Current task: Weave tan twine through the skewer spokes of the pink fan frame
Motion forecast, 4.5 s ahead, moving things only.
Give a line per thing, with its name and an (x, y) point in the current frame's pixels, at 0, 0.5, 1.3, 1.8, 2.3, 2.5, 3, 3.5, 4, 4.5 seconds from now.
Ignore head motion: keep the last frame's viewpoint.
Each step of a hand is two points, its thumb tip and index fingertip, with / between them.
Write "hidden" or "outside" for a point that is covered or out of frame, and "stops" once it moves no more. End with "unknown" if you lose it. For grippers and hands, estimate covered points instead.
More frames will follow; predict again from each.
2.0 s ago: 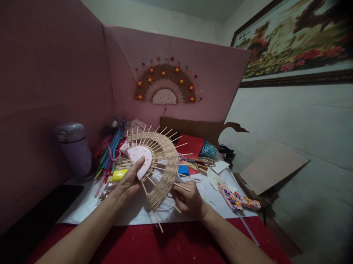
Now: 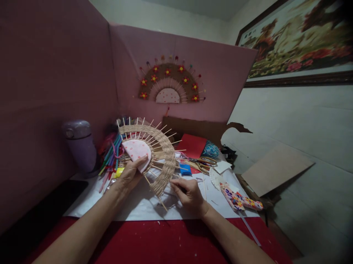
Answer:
pink fan frame with skewer spokes and woven twine: (149, 156) (147, 150) (158, 136) (156, 136) (154, 134) (153, 133) (157, 128) (157, 129) (159, 134) (161, 136)
small ball of tan twine: (175, 187) (176, 184) (187, 175) (185, 175) (182, 175) (181, 175) (190, 170) (191, 168) (195, 168) (190, 171)
left hand: (148, 158)/(147, 152) (148, 155)/(147, 150) (159, 138)/(158, 134) (158, 138)/(158, 135) (156, 137)/(155, 132) (157, 136)/(154, 131) (163, 136)/(157, 131) (160, 135)/(158, 131) (161, 136)/(158, 132) (163, 138)/(160, 133)
right hand: (173, 186)/(169, 185) (175, 184)/(171, 182) (186, 175)/(182, 175) (184, 174)/(180, 171) (181, 175)/(178, 174) (180, 177)/(177, 173) (189, 169)/(187, 169) (189, 167)/(188, 168) (193, 166)/(191, 164) (193, 168)/(191, 165)

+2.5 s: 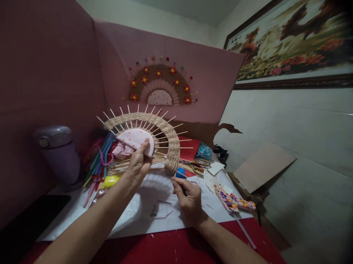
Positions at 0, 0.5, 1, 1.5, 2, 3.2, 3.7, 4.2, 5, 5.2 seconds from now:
pink fan frame with skewer spokes and woven twine: (145, 138) (148, 133) (149, 134) (151, 139) (153, 141) (156, 145) (154, 145) (159, 149) (163, 154) (163, 154)
small ball of tan twine: (175, 183) (185, 176) (185, 174) (189, 174) (185, 177) (178, 183) (178, 182) (182, 186) (192, 190) (192, 190)
left hand: (149, 141)/(146, 136) (155, 141)/(149, 135) (152, 140)/(149, 136) (153, 141)/(150, 137) (156, 144)/(152, 138) (155, 145)/(152, 141) (152, 144)/(151, 140) (157, 148)/(155, 142) (160, 152)/(159, 147) (160, 153)/(159, 148)
right hand: (175, 184)/(171, 180) (184, 175)/(181, 175) (184, 172)/(183, 174) (188, 172)/(185, 169) (187, 174)/(185, 171) (188, 170)/(187, 170) (190, 167)/(189, 168) (193, 168)/(189, 168) (188, 168)/(188, 170) (188, 169)/(186, 170)

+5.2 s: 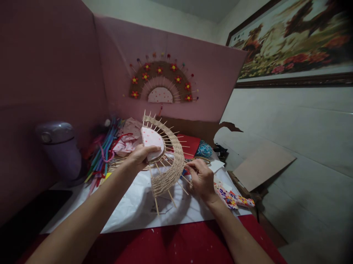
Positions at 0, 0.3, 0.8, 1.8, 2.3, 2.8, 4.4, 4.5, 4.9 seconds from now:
pink fan frame with skewer spokes and woven twine: (163, 151) (163, 154) (161, 151) (167, 148) (187, 156) (192, 161) (185, 173) (184, 173) (180, 174)
small ball of tan twine: (191, 187) (193, 187) (193, 186) (194, 188) hidden hidden (154, 182) stops
left hand: (161, 150)/(160, 145) (159, 150)/(160, 147) (157, 147)/(158, 145) (171, 141)/(173, 137) (197, 167)/(201, 164) unknown
right hand: (188, 166)/(186, 167) (188, 164)/(187, 165) (196, 160)/(191, 160) (199, 161)/(194, 162) (213, 161)/(189, 156) (197, 160)/(196, 159) (193, 165)/(191, 163) unknown

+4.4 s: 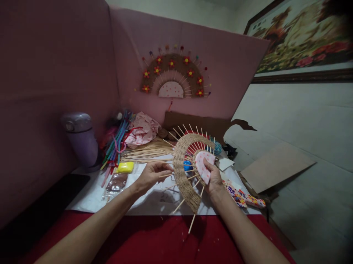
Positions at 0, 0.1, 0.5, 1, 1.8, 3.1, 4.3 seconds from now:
pink fan frame with skewer spokes and woven twine: (193, 167) (192, 167) (188, 169) (187, 166) stops
small ball of tan twine: (164, 173) (164, 173) (163, 175) (168, 178) (170, 179) (172, 180) (165, 179)
left hand: (173, 171)/(173, 171) (174, 172)/(173, 173) (171, 172)/(167, 176) (173, 177)/(164, 182) (173, 177)/(169, 182) (175, 178)/(171, 183) (172, 174)/(169, 177)

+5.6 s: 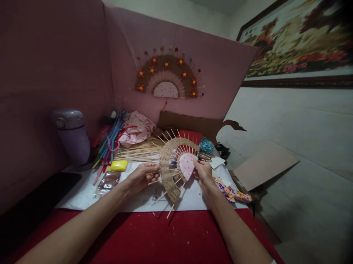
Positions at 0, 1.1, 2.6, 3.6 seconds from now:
small ball of tan twine: (153, 175) (151, 165) (146, 160) (154, 170)
left hand: (161, 168)/(162, 169) (159, 164)/(159, 165) (152, 158)/(149, 160) (155, 162)/(155, 163)
right hand: (191, 158)/(193, 163) (193, 158)/(189, 155) (191, 160)/(189, 157) (189, 160)/(187, 158)

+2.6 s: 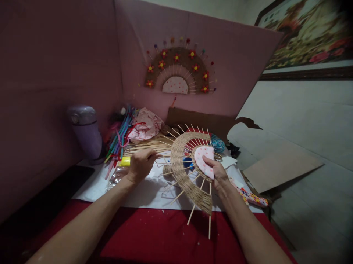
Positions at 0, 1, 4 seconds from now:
pink fan frame with skewer spokes and woven twine: (192, 166) (190, 168) (192, 178)
small ball of tan twine: (155, 157) (163, 166) (153, 163)
left hand: (161, 154)/(158, 156) (165, 159)/(164, 159) (154, 151)/(153, 152)
right hand: (201, 159)/(199, 155) (199, 159)/(197, 156) (197, 166)/(192, 165)

